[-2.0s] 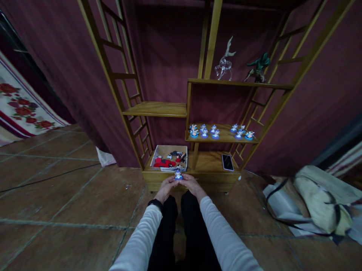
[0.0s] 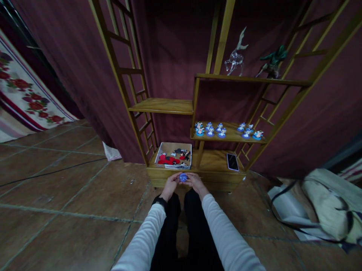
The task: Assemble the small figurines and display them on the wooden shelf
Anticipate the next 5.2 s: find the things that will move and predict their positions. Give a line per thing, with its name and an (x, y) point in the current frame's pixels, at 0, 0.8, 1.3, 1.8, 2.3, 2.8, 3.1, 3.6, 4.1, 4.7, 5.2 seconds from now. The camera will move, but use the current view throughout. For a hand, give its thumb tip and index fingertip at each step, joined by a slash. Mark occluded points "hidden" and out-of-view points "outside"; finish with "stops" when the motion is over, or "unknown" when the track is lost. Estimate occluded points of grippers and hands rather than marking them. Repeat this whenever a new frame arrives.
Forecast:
small purple and white figurine: (183, 178) (182, 179) (182, 176) (181, 176) (183, 175) (187, 172) (188, 171) (189, 169) (190, 170) stops
left hand: (182, 180)/(183, 173) (179, 177)/(181, 176) (183, 180)/(182, 174) (182, 180)/(181, 175) (183, 181)/(182, 174) (186, 178)/(185, 174) (187, 177)/(187, 172) (188, 175)/(187, 171) (190, 177)/(190, 172) stops

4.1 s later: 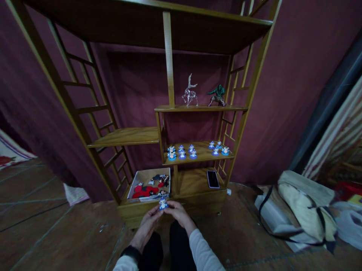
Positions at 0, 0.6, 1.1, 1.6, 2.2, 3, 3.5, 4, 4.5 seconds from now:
small purple and white figurine: (163, 203) (160, 207) (163, 207) (164, 206) (165, 205) (184, 194) (208, 155) (203, 147) (201, 148)
right hand: (163, 210)/(162, 205) (161, 209)/(160, 207) (163, 208)/(163, 204) (161, 208)/(163, 206) (161, 208)/(163, 205) (181, 196)/(182, 189) (205, 156)/(206, 151) (202, 149)/(202, 144) (202, 149)/(200, 146)

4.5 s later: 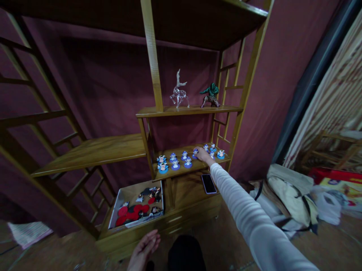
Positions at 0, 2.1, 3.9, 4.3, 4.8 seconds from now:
small purple and white figurine: (195, 154) (200, 161) stops
right hand: (196, 155)/(193, 151) (208, 150)/(205, 148) (215, 151)/(213, 149) (208, 148)/(205, 145) (208, 151)/(204, 148)

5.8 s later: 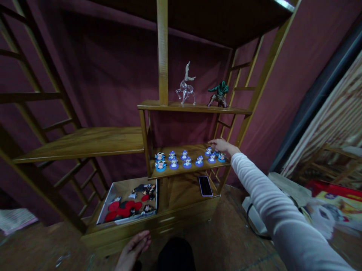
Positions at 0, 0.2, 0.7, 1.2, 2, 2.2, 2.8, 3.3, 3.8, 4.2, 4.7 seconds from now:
left hand: (147, 239)/(149, 234) (145, 241)/(146, 235) (128, 245)/(129, 240) (107, 209)/(103, 206) (98, 204)/(94, 201) (95, 204)/(92, 201) (96, 203)/(93, 199) stops
right hand: (212, 148)/(208, 144) (218, 146)/(215, 144) (169, 224)/(166, 222) (146, 206)/(143, 207) (134, 196)/(132, 194) (134, 198)/(132, 196) (132, 201)/(131, 196) (139, 211)/(136, 214) (137, 209)/(133, 206) (148, 209)/(143, 215) (152, 196)/(146, 196)

